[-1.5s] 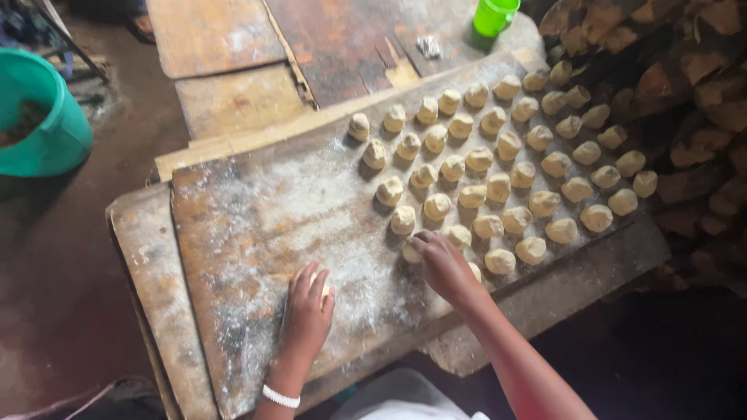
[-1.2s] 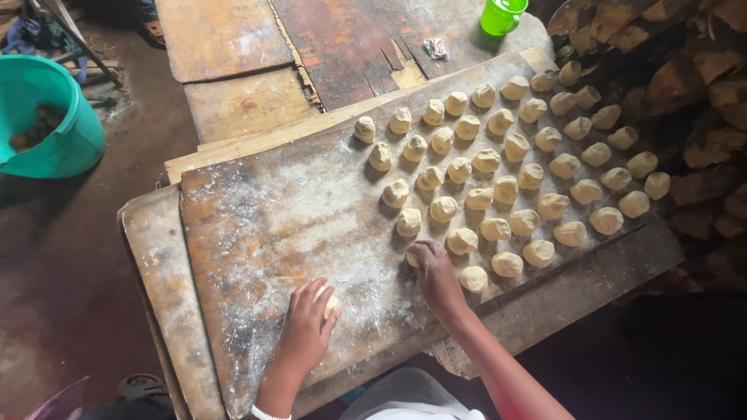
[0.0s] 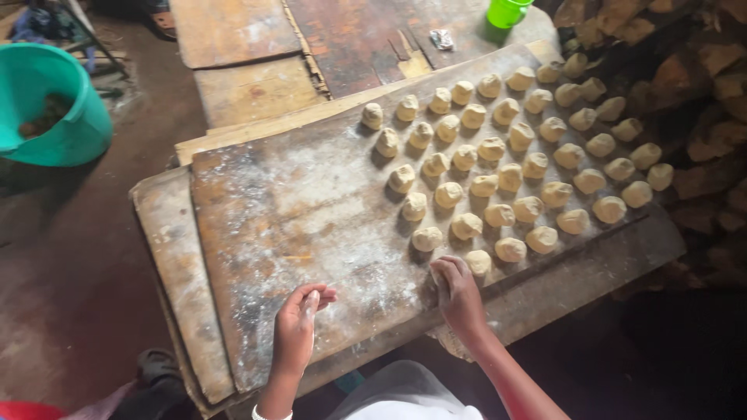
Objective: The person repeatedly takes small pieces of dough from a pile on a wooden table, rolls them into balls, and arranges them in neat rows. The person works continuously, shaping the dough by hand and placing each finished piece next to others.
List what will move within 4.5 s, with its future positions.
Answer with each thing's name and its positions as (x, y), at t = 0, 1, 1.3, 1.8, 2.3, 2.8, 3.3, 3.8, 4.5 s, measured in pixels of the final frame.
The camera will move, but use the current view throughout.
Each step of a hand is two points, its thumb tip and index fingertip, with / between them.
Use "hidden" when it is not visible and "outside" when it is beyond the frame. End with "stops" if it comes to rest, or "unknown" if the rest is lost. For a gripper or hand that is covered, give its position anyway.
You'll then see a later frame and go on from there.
small dough ball: hidden (386, 219) (392, 167) (331, 119) (335, 122) (328, 118) stops
small dough ball: hidden (357, 181) (353, 178) (323, 192) (324, 189) (324, 188) (323, 189) (343, 197) (346, 147)
left hand: (317, 294)/(328, 288) (319, 238)/(298, 219) (359, 202)/(365, 180) (333, 213)/(319, 191) (332, 212)/(316, 188) (331, 210)/(315, 187) (325, 212)/(319, 193) (334, 212)/(331, 202) (290, 264)/(286, 234)
right hand: (439, 278)/(436, 265) (398, 242)/(381, 239) (390, 181)/(378, 168) (335, 122)/(328, 112) (337, 121)/(331, 118) (327, 117)/(322, 110) (326, 130)/(316, 119) (353, 192)/(347, 180) (345, 150)/(340, 141)

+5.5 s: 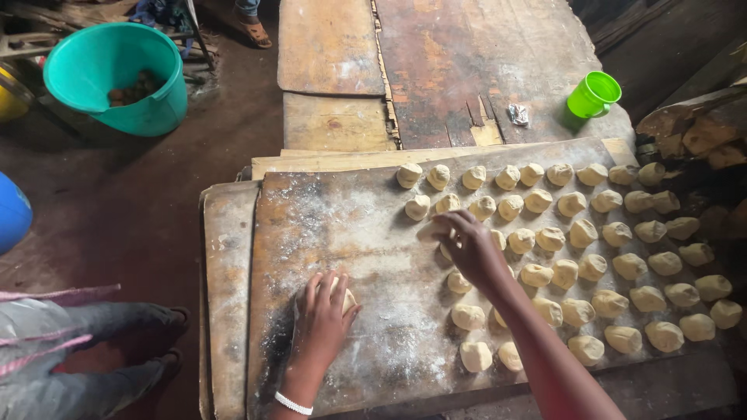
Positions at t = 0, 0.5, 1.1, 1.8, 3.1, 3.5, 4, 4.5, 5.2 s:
small dough ball: (433, 231) (423, 240) stops
small dough ball: (345, 300) (348, 303) (372, 294) (425, 285) (431, 288) stops
small dough ball: (331, 287) (335, 287) (354, 294) (357, 315) (403, 326) (430, 325) (438, 322) (442, 330) (450, 345)
left hand: (362, 309)/(346, 270) (364, 314)/(351, 273) (356, 303)/(360, 277) (359, 332)/(361, 301) (385, 326)/(395, 315) (375, 330)/(387, 328) (382, 333)/(393, 335) (438, 331)/(438, 315) (466, 359)/(471, 348)
right hand: (430, 239)/(426, 227) (418, 248)/(417, 236) (371, 307)/(370, 286) (422, 294)/(418, 279) (413, 347)/(412, 320) (437, 332)/(428, 315) (437, 321)/(434, 312) (472, 325)/(465, 316) (489, 375)/(478, 354)

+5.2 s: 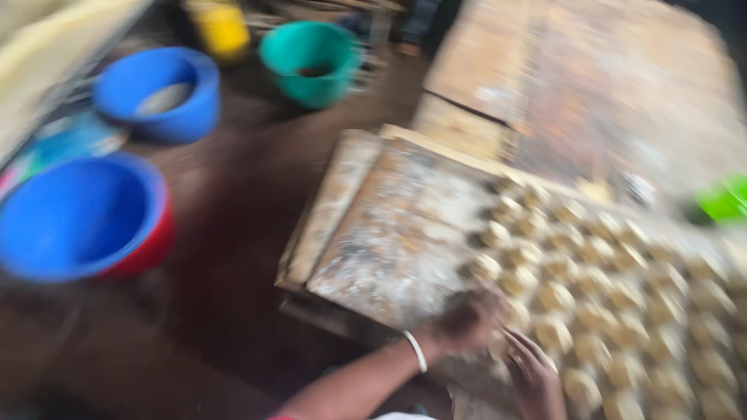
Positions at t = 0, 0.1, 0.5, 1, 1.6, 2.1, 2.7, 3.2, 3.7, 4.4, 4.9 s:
left hand: (494, 326)/(503, 318) (501, 341)/(510, 332) (528, 352)/(540, 343) (530, 367)/(532, 366) (536, 349)/(544, 338) (519, 304)/(518, 298) (587, 398)/(586, 389) (582, 403)/(594, 392) outside/(606, 411) (557, 394)/(562, 386) (584, 398)/(590, 386)
right hand: (507, 359)/(506, 335) (510, 354)/(507, 332) (515, 349)/(509, 328) (541, 387)/(538, 361) (574, 368)/(563, 346) (556, 322)/(548, 303) (620, 412)/(615, 391) (611, 417)/(612, 396) (597, 372)/(588, 354) (594, 371)/(584, 353) (643, 409)/(644, 396)

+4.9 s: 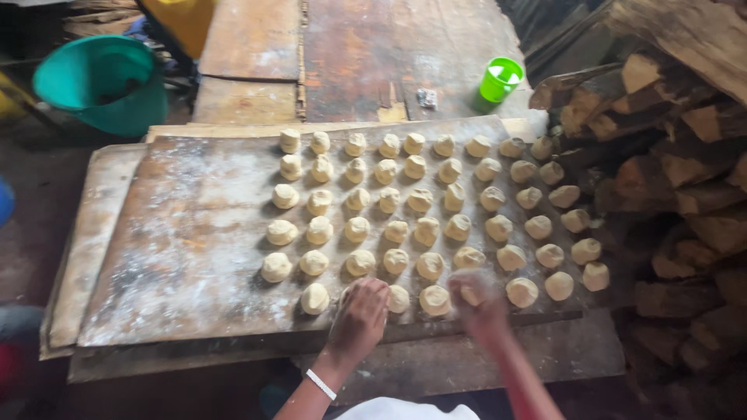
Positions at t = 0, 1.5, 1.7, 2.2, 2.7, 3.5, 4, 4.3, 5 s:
left hand: (390, 305)/(391, 292) (421, 312)/(423, 302) (423, 312)/(423, 305) (423, 314)/(425, 300) (426, 311)/(427, 295) (428, 312)/(428, 297) (426, 319)/(430, 300) (418, 316)/(429, 293) (422, 310)/(428, 292)
right hand: (452, 292)/(448, 281) (450, 330)/(432, 298) (453, 324)/(435, 300) (451, 311)/(445, 296) (453, 297)/(451, 287) (459, 294)/(452, 277) (446, 309)/(442, 299) (443, 305)/(441, 294) (448, 265)/(444, 255)

